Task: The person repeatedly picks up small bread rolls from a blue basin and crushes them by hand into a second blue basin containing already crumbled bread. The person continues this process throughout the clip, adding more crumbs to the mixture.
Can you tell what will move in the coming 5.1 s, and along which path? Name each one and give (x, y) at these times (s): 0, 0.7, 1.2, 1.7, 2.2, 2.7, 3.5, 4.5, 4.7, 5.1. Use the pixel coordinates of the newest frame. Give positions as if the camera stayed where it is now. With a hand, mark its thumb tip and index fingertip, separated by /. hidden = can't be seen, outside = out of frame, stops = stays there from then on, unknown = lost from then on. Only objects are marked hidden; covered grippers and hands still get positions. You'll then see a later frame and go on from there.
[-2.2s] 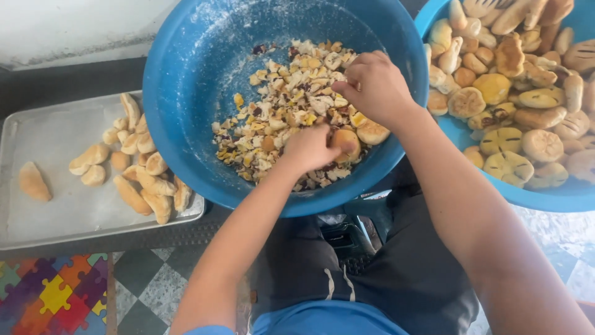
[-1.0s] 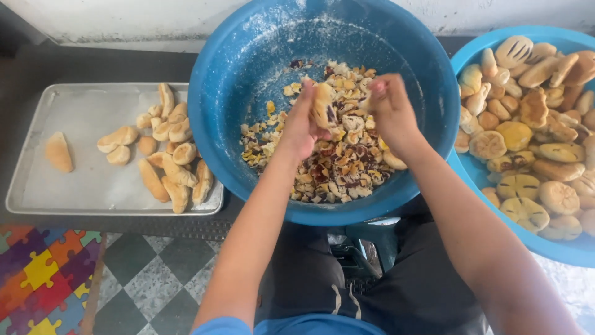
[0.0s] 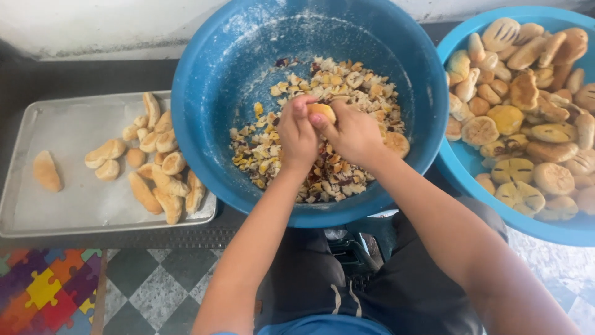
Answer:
golden round bun with purple filling: (322, 114) (314, 130) (341, 136) (329, 124) (316, 127) (328, 132) (329, 125) (321, 126) (327, 130) (319, 124)
left hand: (298, 103)/(317, 99) (319, 92)/(324, 113) (352, 117)/(351, 114) (319, 97)/(327, 111) (313, 99)/(323, 116) (318, 98)/(330, 110) (320, 92)/(327, 104) (297, 88)/(303, 94) (320, 97)/(321, 105) (308, 90)/(323, 108)
right hand: (311, 116)/(331, 120) (340, 126)/(356, 128) (347, 107)/(350, 139) (335, 119)/(340, 133) (322, 147)/(328, 145) (325, 140)/(337, 146) (320, 148)/(334, 126) (322, 142)/(333, 117) (325, 142)/(338, 138) (346, 129)/(328, 123)

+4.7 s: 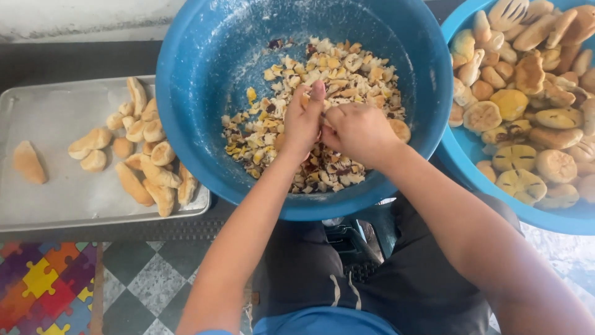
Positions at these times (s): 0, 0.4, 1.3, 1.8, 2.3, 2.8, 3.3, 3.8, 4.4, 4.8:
round tan flat bun: (399, 130) (399, 130) (399, 130) (399, 130) (399, 130) (399, 130) (399, 130) (399, 130) (399, 130) (388, 142)
pale round bun with slits and dark filling: (482, 116) (482, 116) (482, 116) (482, 116) (482, 116) (482, 116) (482, 116) (482, 116) (482, 116) (329, 173)
round yellow bun: (509, 104) (509, 104) (509, 104) (509, 104) (509, 104) hidden hidden hidden (375, 152) (368, 160)
left hand: (317, 84)/(318, 92) (304, 76)/(321, 96) (309, 84)/(317, 90) (325, 86)/(331, 114) (323, 113)/(311, 100) (325, 117)/(316, 113) (325, 113)/(317, 110) (323, 111)/(317, 108) (331, 119)/(328, 117) (356, 168)/(341, 155)
right hand: (322, 132)/(337, 128) (345, 118)/(326, 112) (334, 126)/(327, 103) (318, 138)/(323, 136) (400, 94)/(384, 82) (465, 133)/(479, 112) (472, 117)/(487, 105) (485, 109)/(501, 105) (371, 131)/(367, 123) (376, 139)/(380, 108)

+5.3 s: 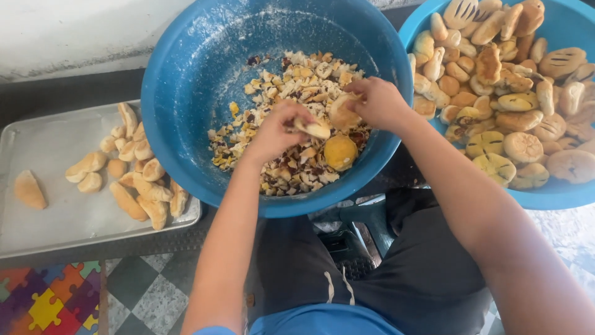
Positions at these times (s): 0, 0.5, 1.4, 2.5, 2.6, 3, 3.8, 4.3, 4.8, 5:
round tan flat bun: (345, 112) (348, 98) stops
pale round bun with slits and dark filling: (312, 128) (315, 129) (299, 111) (287, 122) (288, 124) (289, 105) (285, 120) (310, 106) (316, 109) (307, 108)
left hand: (310, 136)/(312, 118) (294, 96)/(300, 89) (291, 93)/(303, 115) (286, 93)/(306, 117) (296, 91)/(308, 122) (264, 86)/(281, 100) (269, 88)/(289, 111) (296, 96)/(297, 108) (284, 94)/(308, 104) (276, 92)/(295, 105)
right hand: (347, 102)/(348, 91) (307, 120)/(324, 128) (291, 109)/(306, 115) (282, 123)/(299, 121) (285, 129)/(303, 124) (320, 103)/(303, 92) (292, 129)/(290, 123) (308, 116)/(304, 100) (312, 118)/(320, 126) (306, 120)/(297, 120)

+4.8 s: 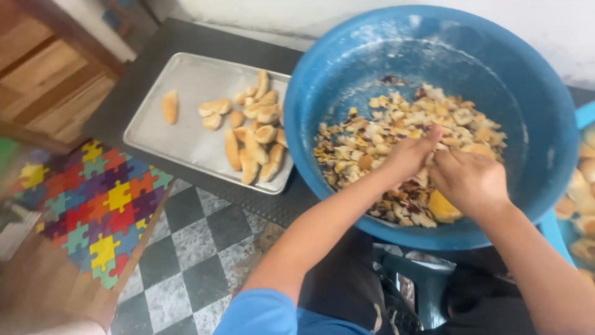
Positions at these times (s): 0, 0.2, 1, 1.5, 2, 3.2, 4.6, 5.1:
pale round bun with slits and dark filling: (437, 150) (427, 145) (438, 138) (446, 134) hidden hidden (412, 135) (441, 132)
left hand: (440, 125)/(441, 142) (423, 119)/(426, 137) (444, 136)/(426, 170) (450, 144)/(452, 144) (428, 123)/(425, 138) (433, 128)/(438, 131) (406, 114)/(405, 124) (441, 135)/(446, 131)
right hand: (443, 158)/(447, 169) (437, 157)/(428, 153) (429, 166)/(447, 184) (463, 143)/(452, 141) (431, 131)/(429, 144) (431, 154)/(437, 165) (436, 155)/(422, 145) (437, 153)/(442, 146)

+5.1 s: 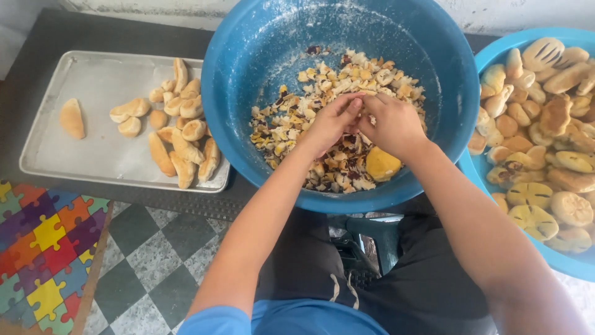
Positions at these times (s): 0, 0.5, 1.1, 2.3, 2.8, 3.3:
pale round bun with slits and dark filling: (363, 97) (357, 104) (346, 99) (361, 124) (362, 110) (359, 107)
left hand: (361, 100)/(366, 95) (351, 96)/(355, 106) (356, 93)/(351, 105) (363, 131)/(362, 121) (364, 116)/(366, 113) (346, 109)/(355, 102)
right hand: (363, 118)/(366, 110) (356, 121)/(358, 115) (355, 114)/(365, 112) (365, 132)/(364, 121) (372, 114)/(370, 111) (364, 115)/(358, 102)

